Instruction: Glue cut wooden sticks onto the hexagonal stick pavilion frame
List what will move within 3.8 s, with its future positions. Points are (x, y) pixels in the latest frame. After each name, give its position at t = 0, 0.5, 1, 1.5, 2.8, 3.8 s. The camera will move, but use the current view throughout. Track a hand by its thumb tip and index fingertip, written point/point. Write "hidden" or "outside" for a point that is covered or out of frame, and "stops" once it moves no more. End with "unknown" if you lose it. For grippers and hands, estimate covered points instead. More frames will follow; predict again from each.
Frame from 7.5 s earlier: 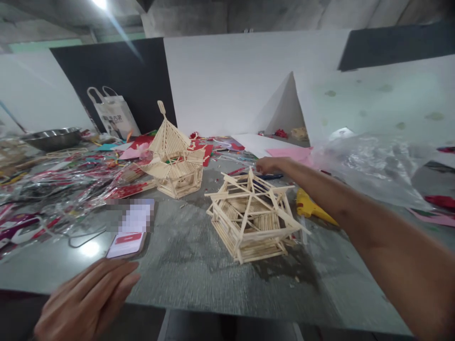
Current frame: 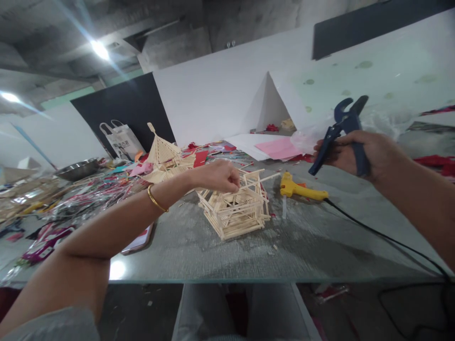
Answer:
dark blue cutter: hidden hidden hidden (351, 125) (363, 124) (379, 120)

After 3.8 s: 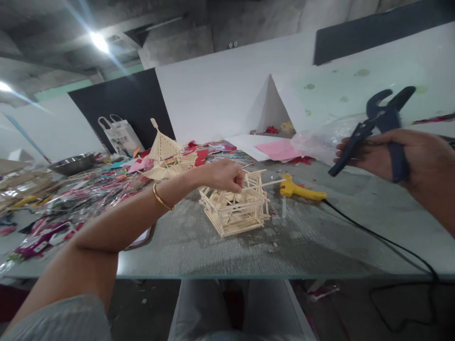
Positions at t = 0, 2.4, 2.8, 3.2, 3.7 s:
dark blue cutter: (378, 125) hidden (271, 141) (263, 146) (262, 147)
thin wooden stick: (266, 184) (245, 126) (239, 130) (239, 142) (236, 146)
left hand: (235, 189)/(238, 193) (246, 130)/(244, 132) (240, 131)/(239, 132) (239, 140)/(239, 142) (239, 142)/(237, 148)

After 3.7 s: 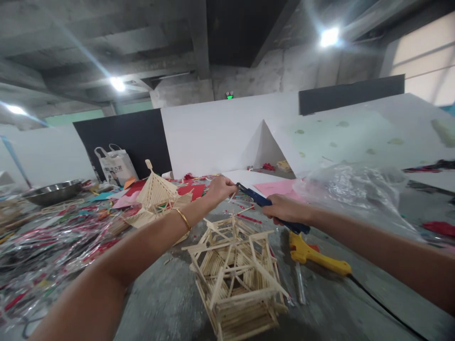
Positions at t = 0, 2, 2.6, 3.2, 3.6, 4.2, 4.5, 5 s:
dark blue cutter: (263, 201) (239, 213) (248, 214) (254, 227) stops
thin wooden stick: (234, 193) hidden (225, 256) (236, 270) (237, 269) (239, 266) (233, 240) (234, 257)
left hand: (237, 189)/(235, 195) (223, 210)/(222, 211) (239, 253)/(239, 255) (240, 262)/(243, 264) (239, 261)/(242, 264) (239, 264)/(235, 271) (233, 267)/(230, 272) (231, 264)/(235, 268)
right hand: (264, 213)/(270, 217) (238, 221)/(247, 221) (245, 217)/(250, 212) (261, 217)/(257, 208) (261, 228)/(257, 224) (250, 271)/(249, 267) (242, 267)/(246, 266) (263, 258)/(260, 256)

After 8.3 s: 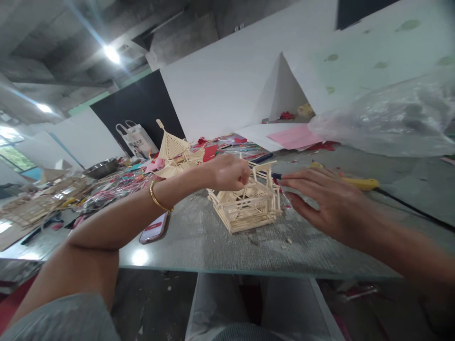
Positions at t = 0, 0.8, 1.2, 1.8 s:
right hand: (291, 193)/(281, 187) (263, 196)/(259, 191) stops

